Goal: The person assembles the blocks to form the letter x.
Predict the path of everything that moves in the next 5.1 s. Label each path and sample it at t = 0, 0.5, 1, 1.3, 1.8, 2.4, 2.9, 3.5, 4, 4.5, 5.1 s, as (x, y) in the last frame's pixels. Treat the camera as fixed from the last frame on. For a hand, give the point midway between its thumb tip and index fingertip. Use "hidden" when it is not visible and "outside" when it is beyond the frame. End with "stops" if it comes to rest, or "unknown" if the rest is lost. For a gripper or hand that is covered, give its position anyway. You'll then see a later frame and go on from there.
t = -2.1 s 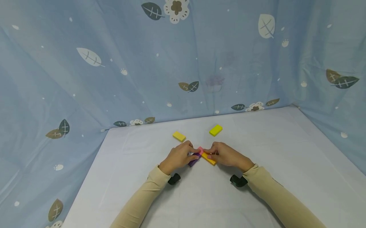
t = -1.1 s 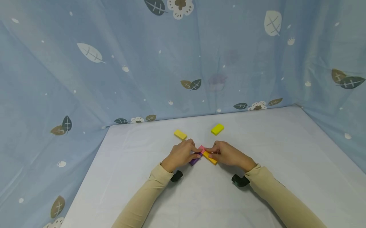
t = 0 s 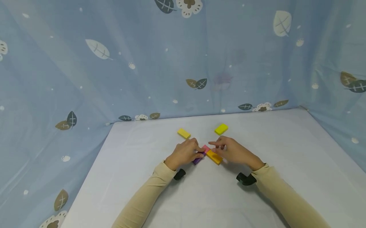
right hand: (211, 148) (223, 127) (231, 119) (232, 119) (229, 123) (226, 125) (225, 127) (223, 129) stops

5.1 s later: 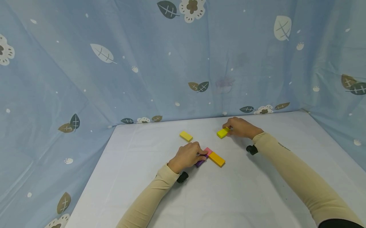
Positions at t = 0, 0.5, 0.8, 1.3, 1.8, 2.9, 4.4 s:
bright lime-yellow rectangular block: (224, 132) (224, 133) (223, 133) (222, 134) (221, 135) (219, 136) (217, 141)
right hand: (225, 132) (225, 133) (225, 133) (224, 134) (223, 135) (221, 137) (218, 141)

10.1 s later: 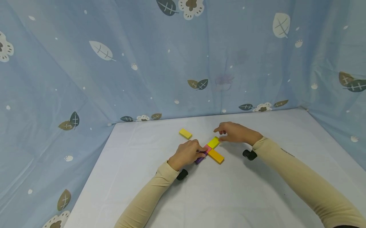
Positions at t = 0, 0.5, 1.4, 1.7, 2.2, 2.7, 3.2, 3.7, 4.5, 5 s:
right hand: (216, 138) (216, 139) (214, 145) (213, 146) (213, 148) (213, 150) (212, 151) stops

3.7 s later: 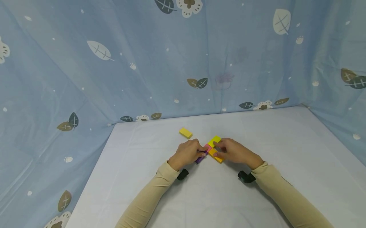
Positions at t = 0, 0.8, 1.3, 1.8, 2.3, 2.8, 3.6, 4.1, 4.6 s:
left hand: (206, 153) (206, 153) (206, 154) (204, 143) (192, 130) (183, 127) (183, 130) (184, 132) (185, 135)

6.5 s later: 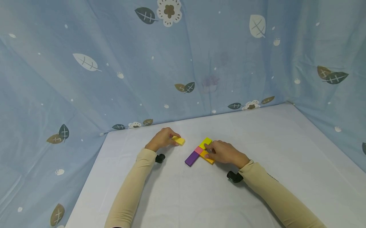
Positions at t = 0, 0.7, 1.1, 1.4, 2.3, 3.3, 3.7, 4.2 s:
pale yellow rectangular block: (179, 140) (181, 142) (183, 142) (183, 143) (185, 144) (188, 145) stops
left hand: (178, 142) (181, 144) (182, 144) (182, 144) (184, 146) (188, 147) stops

